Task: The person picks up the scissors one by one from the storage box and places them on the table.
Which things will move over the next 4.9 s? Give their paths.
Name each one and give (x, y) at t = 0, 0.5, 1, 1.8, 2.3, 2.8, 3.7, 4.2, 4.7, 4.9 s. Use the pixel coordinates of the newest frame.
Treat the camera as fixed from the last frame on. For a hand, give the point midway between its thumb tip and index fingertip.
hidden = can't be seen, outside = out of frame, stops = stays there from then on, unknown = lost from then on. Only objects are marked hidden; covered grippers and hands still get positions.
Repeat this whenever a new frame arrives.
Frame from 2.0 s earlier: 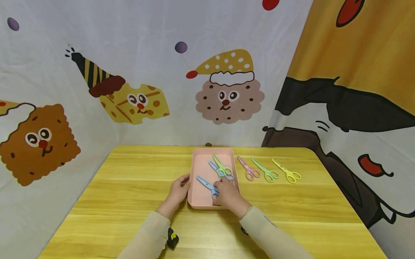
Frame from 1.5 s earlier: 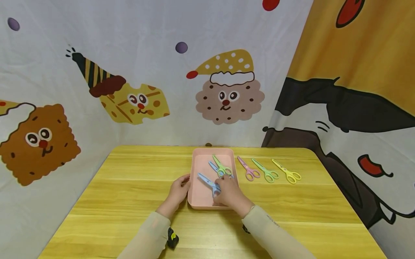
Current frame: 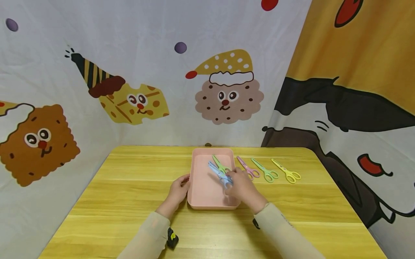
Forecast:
light blue scissors: (222, 175) (226, 173) (235, 173) (245, 173) (248, 174) (251, 177) (251, 184) (250, 187) stops
right hand: (226, 184) (232, 181) (238, 180) (248, 180) (252, 180) (256, 183) (254, 191) (253, 194) (254, 197) (254, 198)

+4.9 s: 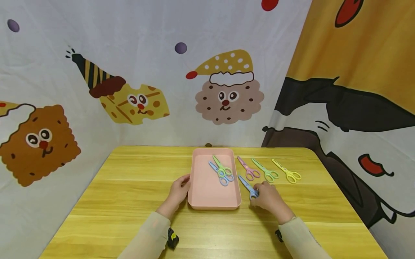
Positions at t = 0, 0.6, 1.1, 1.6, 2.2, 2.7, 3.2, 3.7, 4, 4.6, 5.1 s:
right hand: (254, 198) (253, 200) (254, 200) (254, 200) (254, 196) (251, 184) (245, 176) (240, 175) (235, 172) (226, 169) (222, 167)

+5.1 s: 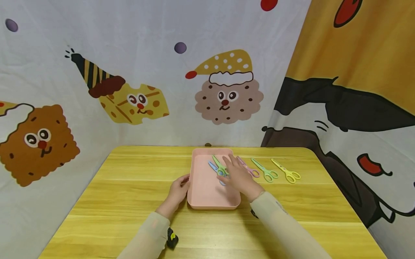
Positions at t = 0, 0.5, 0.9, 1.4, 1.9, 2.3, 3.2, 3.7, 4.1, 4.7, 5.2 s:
right hand: (221, 167) (215, 165) (215, 164) (216, 164) (217, 168) (220, 170) (220, 176) (219, 176) (219, 175) (223, 172) (228, 170)

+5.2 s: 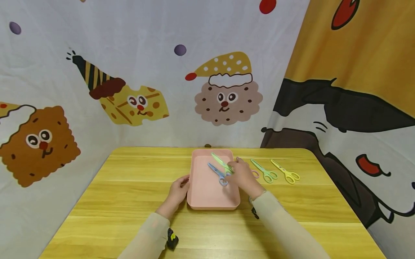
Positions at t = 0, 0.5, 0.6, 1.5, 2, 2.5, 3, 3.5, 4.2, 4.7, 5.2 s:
light green scissors: (226, 166) (233, 166) (235, 166) (248, 170) (254, 172) (258, 175) (262, 176) (266, 179) (271, 183) (273, 188) (275, 191)
right hand: (227, 171) (234, 170) (236, 171) (250, 174) (257, 177) (261, 179) (266, 183) (270, 185) (276, 190) (278, 195) (280, 199)

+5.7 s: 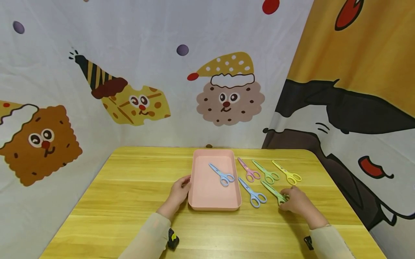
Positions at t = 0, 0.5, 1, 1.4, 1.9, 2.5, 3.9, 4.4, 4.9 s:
right hand: (282, 202) (282, 202) (281, 202) (281, 202) (281, 201) (278, 191) (250, 174) (238, 170) (229, 170)

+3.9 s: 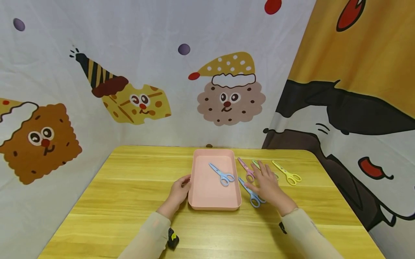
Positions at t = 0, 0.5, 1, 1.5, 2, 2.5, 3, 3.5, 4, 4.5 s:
right hand: (250, 174) (239, 170) (230, 170) (221, 174) (216, 176) (215, 174) (216, 178) (220, 176) (218, 178) (220, 184)

